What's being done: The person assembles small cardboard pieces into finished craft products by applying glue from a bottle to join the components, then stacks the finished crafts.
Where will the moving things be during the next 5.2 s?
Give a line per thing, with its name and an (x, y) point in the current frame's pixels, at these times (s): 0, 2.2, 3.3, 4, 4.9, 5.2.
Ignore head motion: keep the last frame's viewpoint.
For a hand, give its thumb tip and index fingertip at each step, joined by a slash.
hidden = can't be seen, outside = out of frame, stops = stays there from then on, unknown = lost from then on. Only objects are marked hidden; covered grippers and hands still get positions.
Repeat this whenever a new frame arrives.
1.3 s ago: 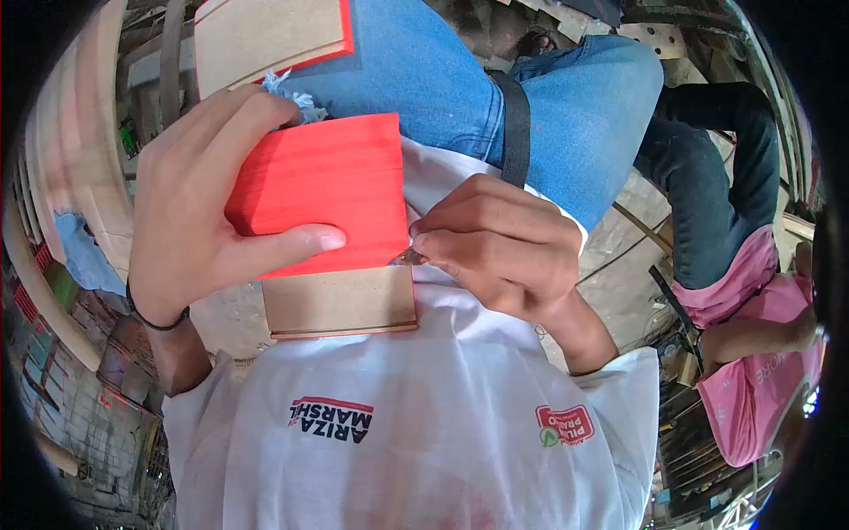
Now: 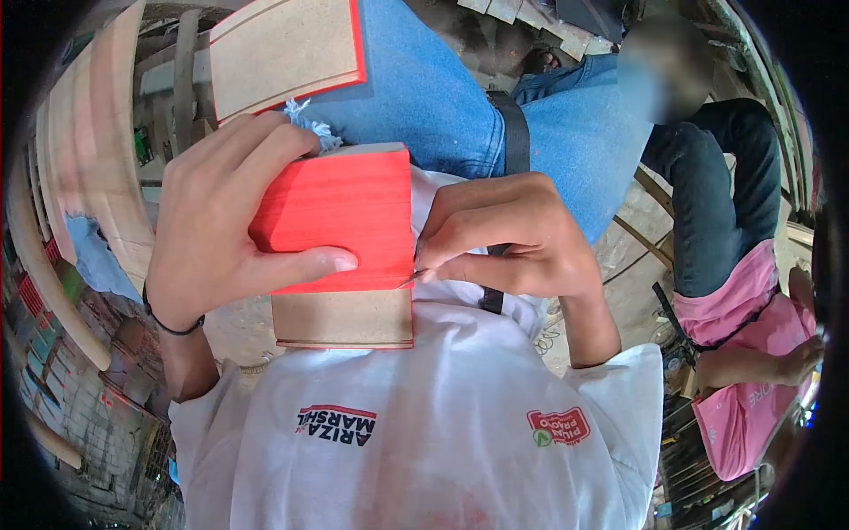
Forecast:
stack of red-edged cardboard pieces: (334, 216) (373, 162) (341, 155) (329, 175) (334, 187) (349, 198)
thin metal blade: (417, 276) hidden hidden hidden (417, 238) (425, 249)
left hand: (338, 272)/(298, 151) (319, 252)/(286, 130) (316, 205)/(298, 113) (302, 224)/(277, 109) (359, 194)/(327, 109) (375, 212)/(346, 126)
right hand: (431, 273)/(426, 262) (410, 274)/(422, 259) (433, 258)/(428, 234) (439, 280)/(439, 268) (432, 237)/(425, 217) (441, 250)/(428, 231)

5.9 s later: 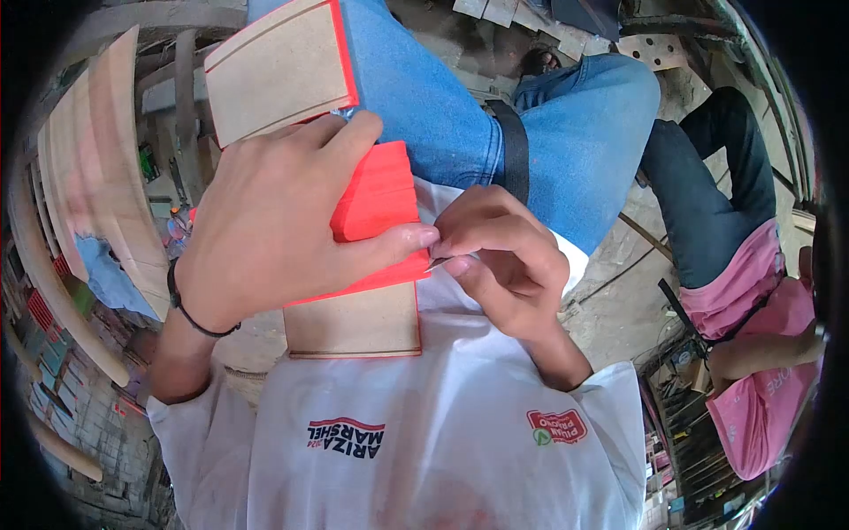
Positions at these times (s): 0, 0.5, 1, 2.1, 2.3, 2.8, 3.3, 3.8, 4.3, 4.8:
stack of red-edged cardboard pieces: (363, 216) (367, 215) (363, 227) (366, 221) (366, 223) (369, 222) (370, 230) (369, 232) (370, 238) (364, 237)
thin metal blade: (442, 260) (435, 268) (423, 281) (425, 281) (427, 285) (438, 275) (445, 283) (437, 286) (422, 288) (411, 292)
left hand: (392, 233)/(362, 147) (396, 228)/(369, 133) (383, 234)/(365, 145) (396, 227)/(371, 143) (400, 230)/(372, 149) (407, 230)/(372, 144) (401, 236)/(364, 153) (408, 243)/(356, 172) (407, 245)/(362, 164) (399, 245)/(359, 167)
right hand: (440, 264)/(440, 248) (438, 272)/(444, 256) (433, 280)/(428, 266) (446, 282)/(438, 265) (448, 285)/(440, 266) (451, 270)/(447, 256) (454, 277)/(453, 265) (446, 302)/(447, 275) (453, 319)/(440, 276) (448, 314)/(434, 288)

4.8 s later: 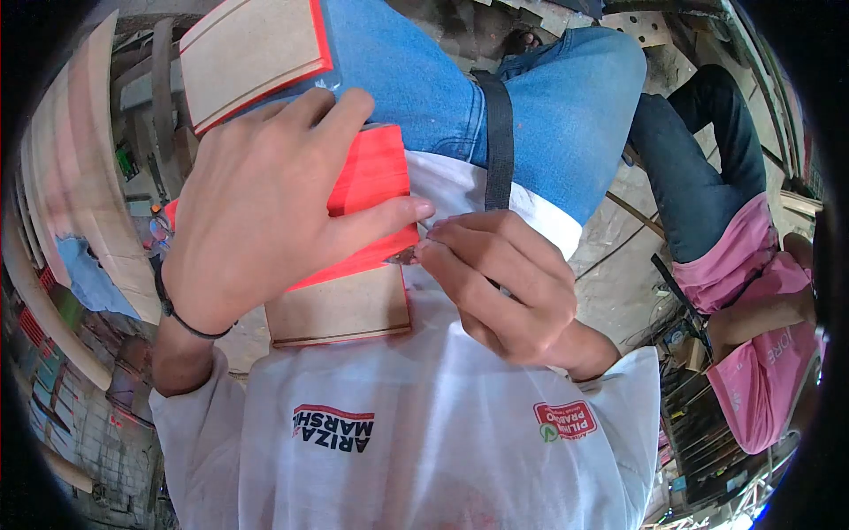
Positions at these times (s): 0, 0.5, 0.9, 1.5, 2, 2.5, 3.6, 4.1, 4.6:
stack of red-edged cardboard pieces: (353, 196) (356, 198) (365, 198) (332, 163) (341, 180) (343, 177) (345, 172) (346, 173) (357, 182)
thin metal blade: (407, 254) (424, 255) (421, 255) (404, 290) (425, 223) (425, 224) (429, 211) (423, 218) (418, 235)
left hand: (391, 205)/(347, 120) (397, 205)/(349, 120) (398, 208)/(354, 118) (364, 175)/(340, 89) (365, 184)/(340, 106) (369, 179)/(341, 101) (378, 173)/(344, 94) (380, 170)/(344, 95) (391, 181)/(356, 110)
right hand: (449, 278)/(433, 245) (442, 282)/(436, 238) (465, 287)/(443, 239) (425, 292)/(418, 269) (425, 224)/(428, 204) (434, 220)/(432, 206) (438, 212)/(437, 193) (444, 220)/(435, 196) (451, 252)/(441, 216)

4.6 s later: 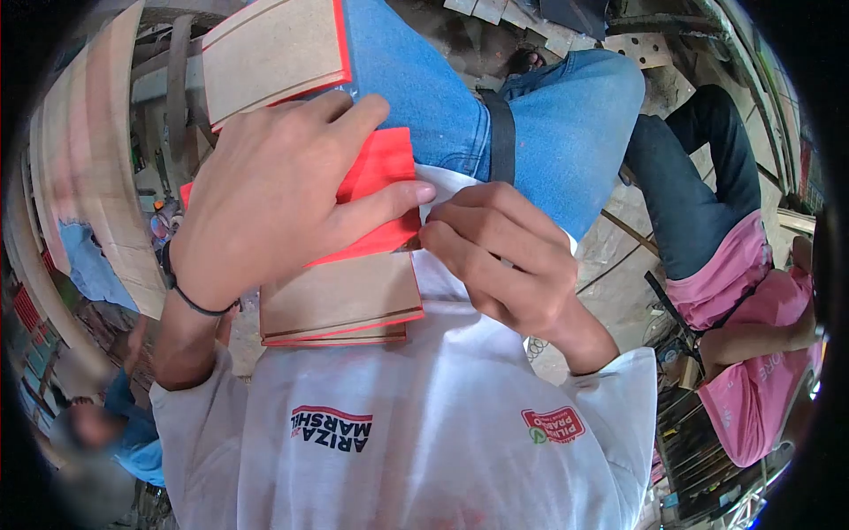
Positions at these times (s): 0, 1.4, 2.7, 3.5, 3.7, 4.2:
stack of red-edged cardboard pieces: (358, 191) (352, 203) (352, 198) (346, 200) (336, 187) (336, 196)
thin metal blade: (413, 242) (414, 235) (408, 238) (406, 240) (393, 231) (387, 238)
left hand: (390, 191)/(360, 123) (382, 193)/(357, 121) (378, 188)/(356, 119) (366, 189)/(348, 120) (366, 176)/(344, 112) (373, 183)/(345, 121)
right hand: (443, 260)/(434, 226) (450, 264)/(431, 226) (444, 243)/(434, 215) (433, 234)/(421, 220) (424, 236)/(413, 219) (424, 248)/(413, 230)

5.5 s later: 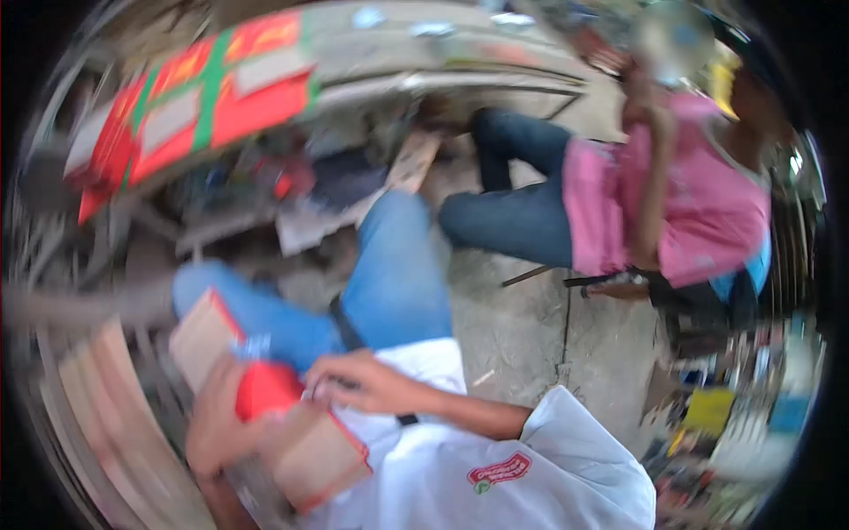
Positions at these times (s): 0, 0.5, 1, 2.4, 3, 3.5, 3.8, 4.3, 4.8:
stack of red-edged cardboard pieces: (268, 392) (262, 403) (259, 393) (247, 380) (249, 376) (256, 381) (251, 372) (237, 369) (253, 379)
thin metal blade: (318, 391) (261, 372) (300, 326) (278, 372) (281, 371) (290, 376) (284, 367) (292, 410) (295, 355)
left hand: (275, 412)/(251, 359) (268, 423)/(258, 368) (269, 406)/(258, 357) (260, 389)/(254, 343) (260, 388)/(256, 343) (261, 381)/(261, 347) (258, 371)/(257, 338) (248, 375)/(247, 341) (253, 379)/(255, 348)
right hand: (321, 392)/(312, 388) (293, 382)/(278, 375) (309, 340)/(293, 327) (287, 370)/(285, 365) (287, 371)/(284, 364) (295, 379)/(289, 370) (294, 373)/(285, 363) (302, 398)/(301, 392) (299, 361)/(292, 358)

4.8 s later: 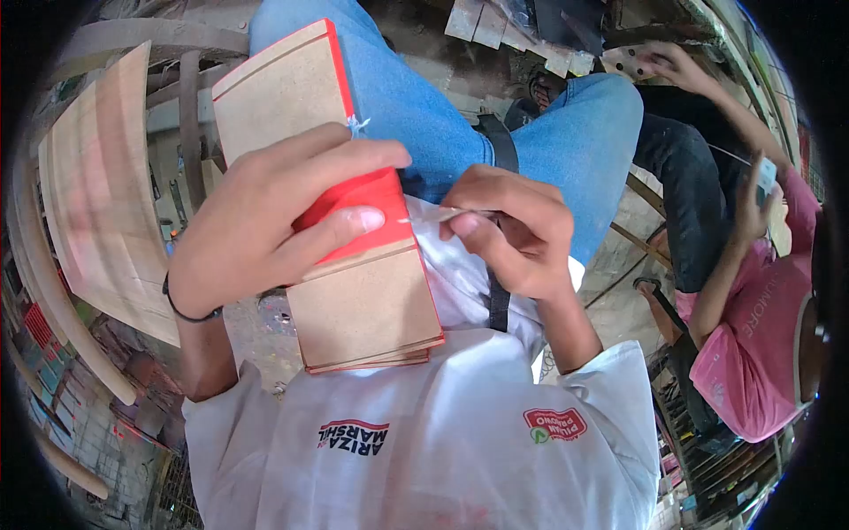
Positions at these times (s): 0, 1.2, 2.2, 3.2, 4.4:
stack of red-edged cardboard pieces: (350, 217) (343, 203) (334, 245) (316, 176) (352, 203)
thin metal blade: (451, 213) (409, 245) (433, 276) (423, 321) (409, 198)
left hand: (351, 218)/(382, 160) (353, 211)/(381, 159) (344, 236)/(372, 185) (310, 176)/(363, 130) (362, 200)/(403, 146)
right hand: (450, 227)/(442, 216) (420, 254)/(419, 236) (449, 265)/(430, 257) (436, 313)/(424, 310) (431, 205)/(423, 195)

